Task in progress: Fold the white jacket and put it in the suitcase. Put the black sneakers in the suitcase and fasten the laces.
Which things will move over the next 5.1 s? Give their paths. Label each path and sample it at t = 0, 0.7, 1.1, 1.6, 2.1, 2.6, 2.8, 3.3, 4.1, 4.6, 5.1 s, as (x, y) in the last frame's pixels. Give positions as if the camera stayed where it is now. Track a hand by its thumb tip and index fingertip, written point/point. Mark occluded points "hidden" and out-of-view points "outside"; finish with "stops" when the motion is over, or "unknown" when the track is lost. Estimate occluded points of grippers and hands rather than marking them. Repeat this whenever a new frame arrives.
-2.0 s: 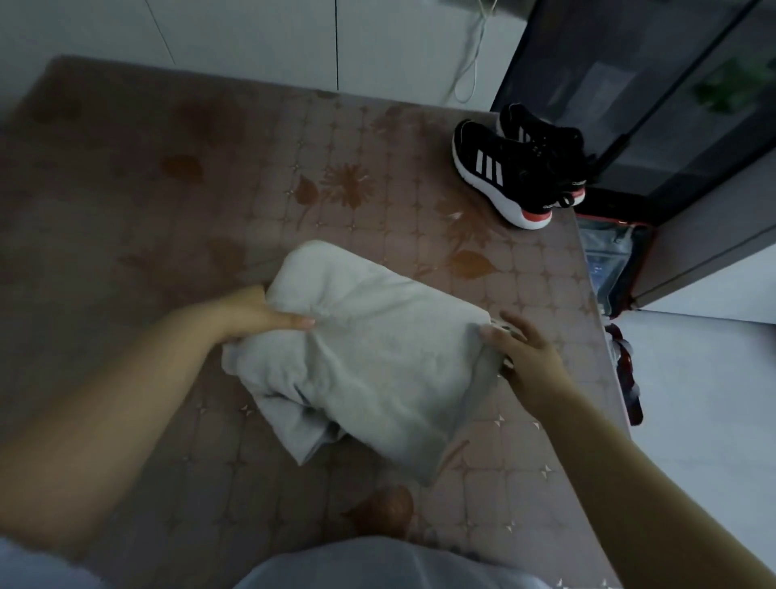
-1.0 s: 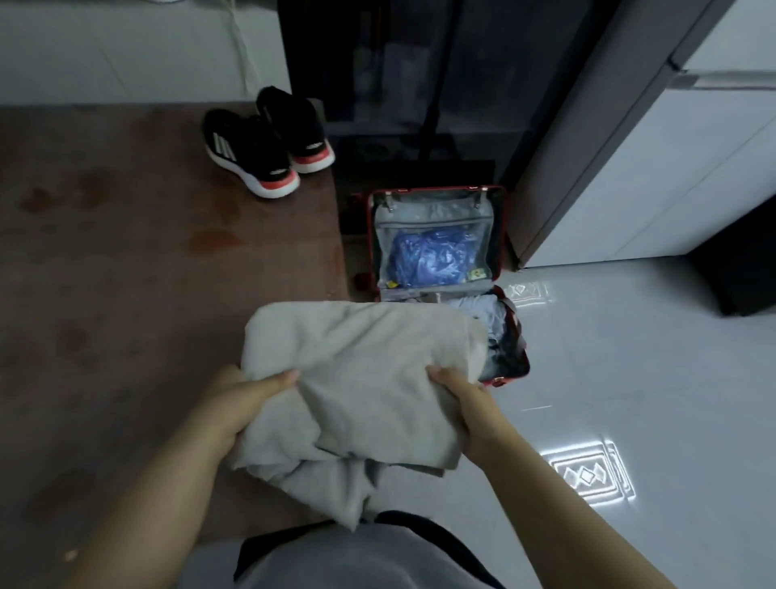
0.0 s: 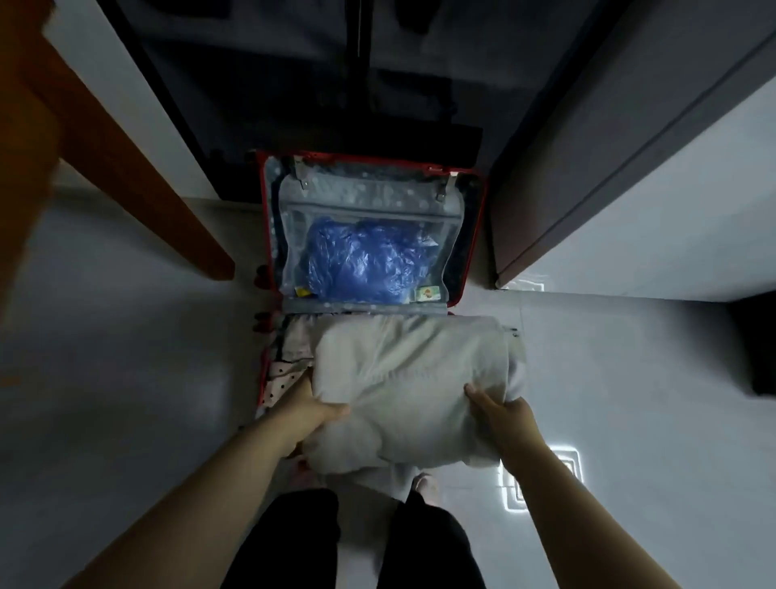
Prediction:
folded white jacket: (412, 391) (398, 361) (396, 360) (378, 369) stops
black sneaker with white stripes: outside outside outside outside outside outside outside outside (302, 427) (310, 424) (314, 426)
black sneaker with white stripes: outside outside outside outside outside outside outside outside (425, 426) (412, 425) (404, 425)
left hand: (352, 407)/(338, 370) (364, 372)/(362, 345) (370, 375)/(364, 341) (291, 404)/(252, 323) outside outside outside outside (292, 425)/(265, 395) (287, 418)/(275, 406) (279, 422)/(264, 408)
right hand: (466, 386)/(472, 400) (426, 359)/(444, 335) (415, 384)/(412, 347) (410, 359)/(415, 279) outside/(30, 62) outside outside outside/(35, 18) (427, 435)/(446, 420) unknown

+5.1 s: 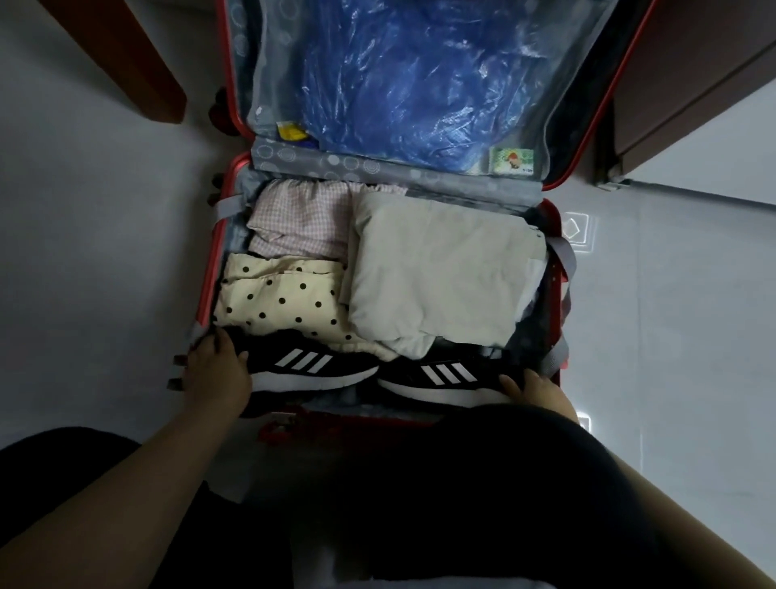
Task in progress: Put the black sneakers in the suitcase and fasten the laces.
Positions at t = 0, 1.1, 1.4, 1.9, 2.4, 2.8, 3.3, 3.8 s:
black sneaker with white stripes: (297, 367) (314, 368) (294, 381) stops
gray buckle strap: (566, 273) (600, 292) (552, 248) (449, 285) (414, 283) (399, 282) (409, 288) (405, 287)
gray buckle strap: (228, 208) (228, 208) (228, 208) (197, 271) (275, 247) (278, 245) (279, 250) (279, 251)
left hand: (238, 354)/(214, 328) (264, 354)/(244, 320) (189, 306)/(186, 327) (191, 278)/(201, 268) (282, 267)/(280, 235) (297, 272)/(296, 248) (305, 274)/(300, 253) (305, 275)/(302, 256)
right hand: (500, 378)/(519, 370) (597, 274)/(596, 273) (509, 268)/(502, 272) (417, 298)/(398, 290) (355, 278)/(346, 263) (344, 275)/(335, 277) (340, 270)/(322, 264) (337, 274)/(317, 264)

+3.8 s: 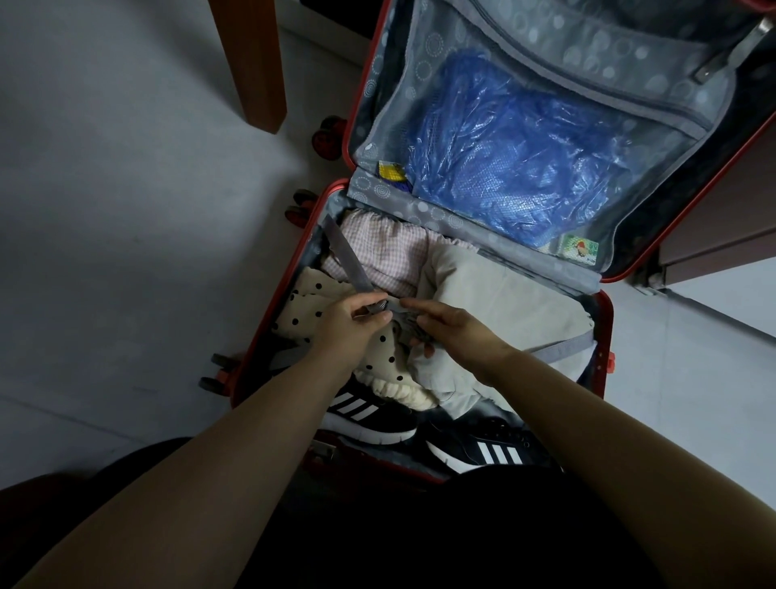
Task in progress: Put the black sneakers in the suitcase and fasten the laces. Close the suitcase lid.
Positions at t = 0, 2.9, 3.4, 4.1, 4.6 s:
red suitcase lid: (543, 131) hidden (552, 274) (467, 343) (467, 355)
gray buckle strap: (507, 351) (601, 440) (601, 440) hidden hidden
gray buckle strap: (359, 279) (357, 329) (357, 329) hidden hidden

